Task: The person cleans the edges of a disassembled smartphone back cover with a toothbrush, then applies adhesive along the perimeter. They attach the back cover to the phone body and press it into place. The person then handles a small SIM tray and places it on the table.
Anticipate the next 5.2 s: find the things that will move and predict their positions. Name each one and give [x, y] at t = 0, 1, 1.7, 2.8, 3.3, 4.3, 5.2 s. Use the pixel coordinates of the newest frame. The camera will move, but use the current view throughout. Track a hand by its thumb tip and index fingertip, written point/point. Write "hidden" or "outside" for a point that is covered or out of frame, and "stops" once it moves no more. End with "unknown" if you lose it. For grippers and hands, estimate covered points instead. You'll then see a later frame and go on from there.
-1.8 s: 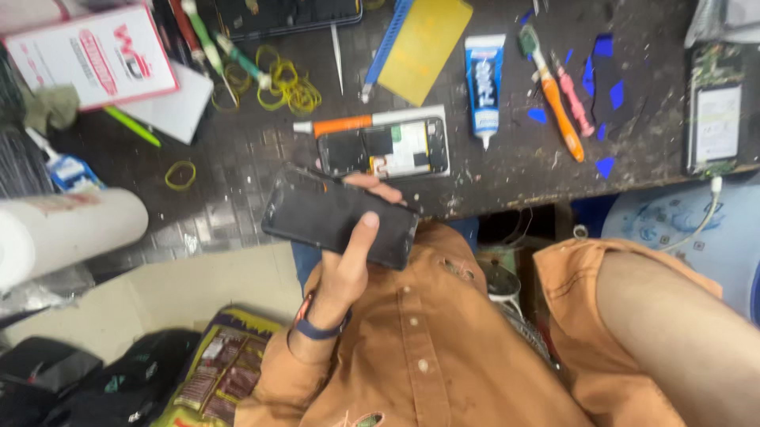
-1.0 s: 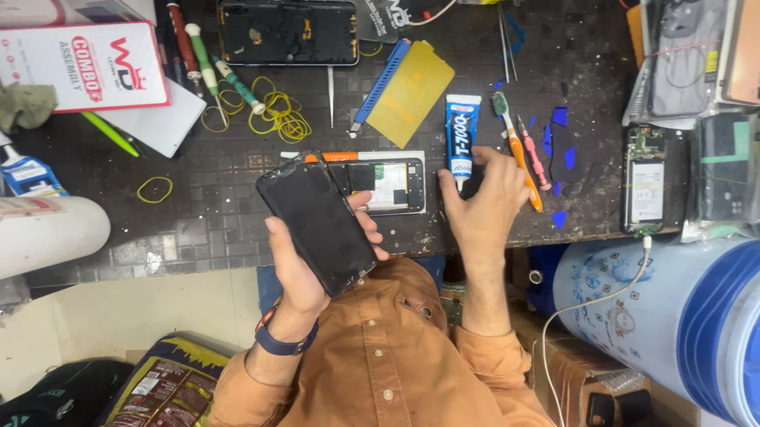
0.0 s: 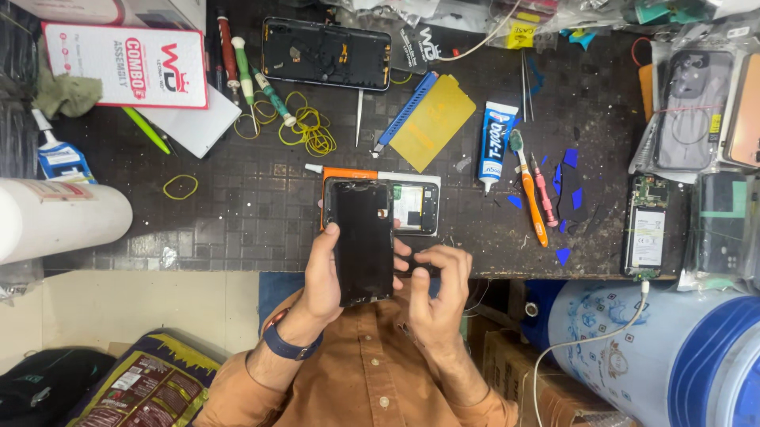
black phone back cover: [362, 241] [378, 227] [346, 190] [339, 203] [360, 186] [398, 229] [388, 232]
orange and white toothbrush: [530, 190] [547, 174] [408, 277] [406, 302] [477, 272] [471, 282] [439, 253]
left hand: [330, 218]/[395, 222] [343, 200]/[406, 199] [292, 193]/[387, 158] [282, 218]/[379, 173] [306, 195]/[403, 160] [357, 226]/[427, 201] [414, 247]/[419, 223]
right hand: [414, 261]/[422, 247] [544, 175]/[556, 167] [426, 292]/[416, 268] [427, 301]/[418, 284] [481, 292]/[482, 277] [475, 291]/[480, 264] [451, 292]/[448, 259]

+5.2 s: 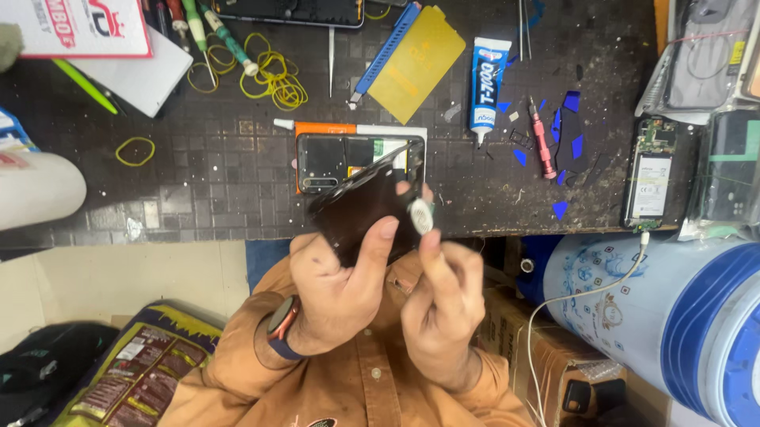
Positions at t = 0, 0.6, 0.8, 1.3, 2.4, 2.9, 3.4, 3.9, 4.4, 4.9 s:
black phone back cover: [362, 208] [353, 211] [362, 215] [376, 216] [359, 210] [364, 209] [353, 205] [377, 213] [385, 221] [368, 214]
orange and white toothbrush: [424, 225] [416, 233] [424, 222] [433, 214] [415, 187] [413, 188] [408, 208] [467, 210] [458, 193] [498, 238]
left hand: [393, 223]/[398, 195] [389, 222]/[398, 194] [392, 227]/[395, 198] [405, 229]/[410, 204] [380, 226]/[386, 212] [384, 222]/[389, 206] [374, 214]/[382, 195] [388, 228]/[391, 205] [391, 231]/[389, 215] [382, 219]/[397, 193]
right hand: [438, 267]/[432, 234] [435, 268]/[431, 236] [437, 269]/[434, 235] [440, 268]/[436, 235] [430, 242]/[423, 203] [431, 246]/[426, 202] [431, 250]/[426, 212] [412, 175]/[432, 163] [442, 168]/[447, 164] [467, 217]/[458, 237]

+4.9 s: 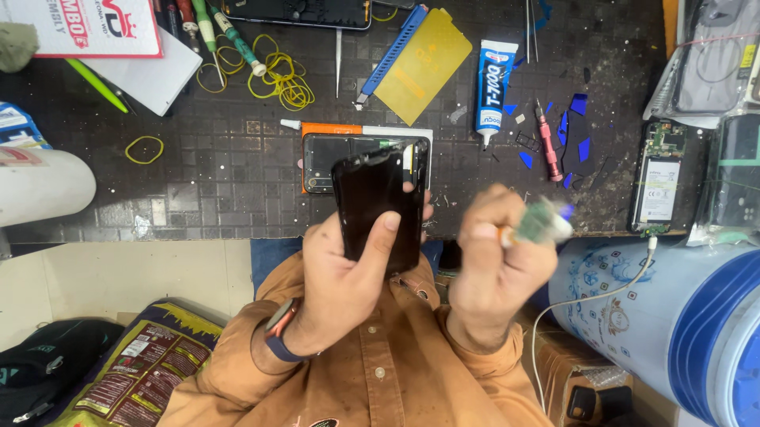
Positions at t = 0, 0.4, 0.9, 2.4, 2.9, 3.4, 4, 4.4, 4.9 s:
black phone back cover: [379, 208] [383, 203] [320, 137] [266, 170] [263, 176] [281, 185] [283, 176] [295, 165] [371, 209]
orange and white toothbrush: [511, 235] [510, 214] [408, 227] [387, 250] [387, 247] [418, 214] [422, 222] [424, 290] [381, 272]
left hand: [393, 213]/[408, 188] [379, 200]/[409, 174] [337, 179]/[347, 90] [323, 237]/[310, 131] [322, 235]/[306, 133] [330, 240]/[319, 136] [326, 239]/[323, 134] [196, 187]/[325, 124] [281, 213]/[428, 167]
right hand: [481, 212]/[470, 233] [485, 208]/[490, 204] [413, 262]/[410, 239] [416, 285]/[399, 257] [416, 285]/[398, 258] [433, 267]/[416, 229] [430, 277]/[417, 246] [425, 304]/[423, 273] [406, 303]/[391, 269]

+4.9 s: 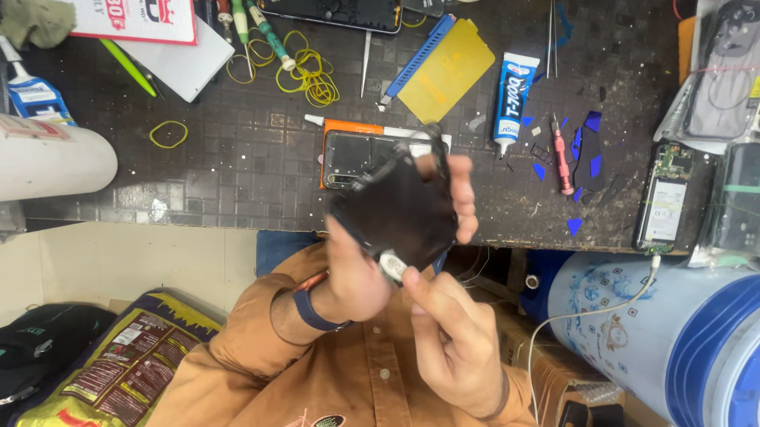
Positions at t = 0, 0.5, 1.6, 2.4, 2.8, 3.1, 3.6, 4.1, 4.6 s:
black phone back cover: [398, 208] [425, 207] [420, 215] [469, 219] [473, 215] [465, 217] [458, 222] [461, 235] [439, 231]
orange and white toothbrush: [398, 272] [413, 263] [494, 280] [539, 298] [534, 297] [523, 303] [528, 293] [544, 294] [527, 252]
left hand: [315, 206]/[451, 171] [363, 223]/[456, 169] [339, 190]/[464, 179] [422, 199]/[417, 213] [435, 209]/[427, 212] [425, 203]/[417, 208] [376, 177]/[365, 186] [222, 126]/[230, 144] [325, 156]/[331, 142]
right hand: [419, 304]/[410, 268] [439, 299]/[427, 261] [454, 282]/[475, 259] [503, 280]/[507, 278] [499, 280]/[503, 275] [488, 283]/[493, 281] [494, 283]/[498, 278] [511, 293]/[508, 288] [514, 261]/[499, 262]

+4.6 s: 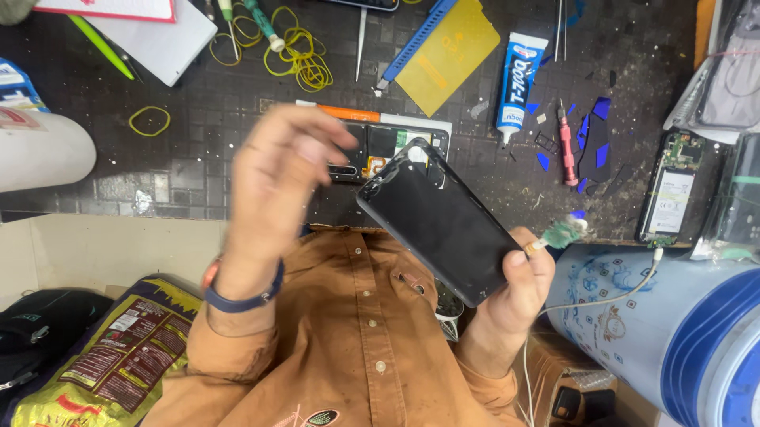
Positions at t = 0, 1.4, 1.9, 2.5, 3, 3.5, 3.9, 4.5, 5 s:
black phone back cover: [442, 223] [440, 244] [414, 278] [298, 168] [362, 175] [401, 193] [418, 201] [426, 215] [426, 228]
orange and white toothbrush: [533, 249] [536, 262] [511, 271] [562, 146] [557, 147] [549, 150] stops
blue T-7000 glue tube: [519, 83] [519, 83] [519, 83] [519, 83] [549, 61] [553, 250] [465, 263] [464, 266] [478, 265]
left hand: [323, 144]/[330, 129] [334, 146]/[332, 148] [291, 198]/[270, 148] [307, 225]/[315, 182] [305, 154]/[393, 167] [361, 160]/[434, 193] [380, 179]/[440, 205] [386, 189]/[444, 247] [389, 198]/[450, 241]
right hand: [518, 257]/[503, 257] [517, 267]/[506, 269] [491, 278]/[485, 285] [559, 141]/[579, 135] [523, 77]/[562, 66] [543, 256]/[546, 217] [470, 265]/[452, 237] [473, 255]/[459, 230] [493, 246]/[482, 223]

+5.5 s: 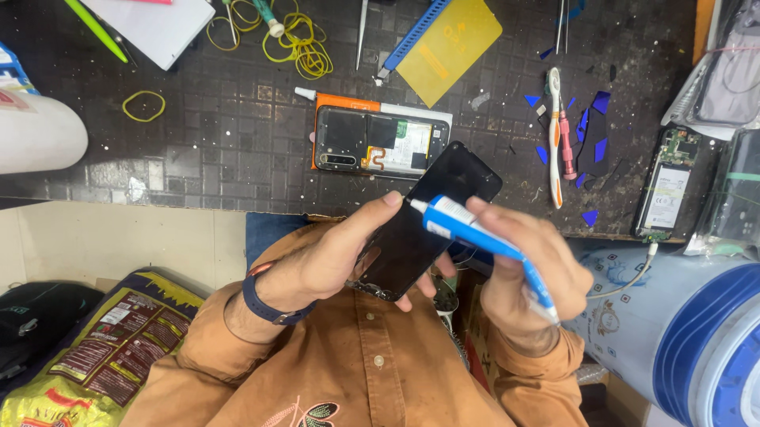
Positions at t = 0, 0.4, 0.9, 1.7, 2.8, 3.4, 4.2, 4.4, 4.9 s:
black phone back cover: [425, 222] [425, 223] [420, 224] [421, 219] [407, 210] [398, 208] [401, 202] [399, 200] [402, 187]
blue T-7000 glue tube: [494, 243] [514, 225] [523, 220] [547, 214] [538, 214] [529, 209] [515, 228] [517, 223] [503, 228]
left hand: [390, 191]/[449, 234] [391, 193]/[449, 232] [392, 195]/[449, 233] [391, 198]/[448, 219] [363, 192]/[429, 196] [350, 195]/[419, 189] [350, 193]/[418, 186] [352, 192]/[419, 188] [351, 185]/[420, 182]
right hand: [509, 235]/[501, 208] [524, 229]/[518, 202] [539, 219]/[536, 190] [565, 220]/[559, 185] [558, 218]/[550, 187] [555, 219]/[551, 185] [541, 227]/[538, 200] [545, 221]/[539, 197] [530, 226]/[520, 207]

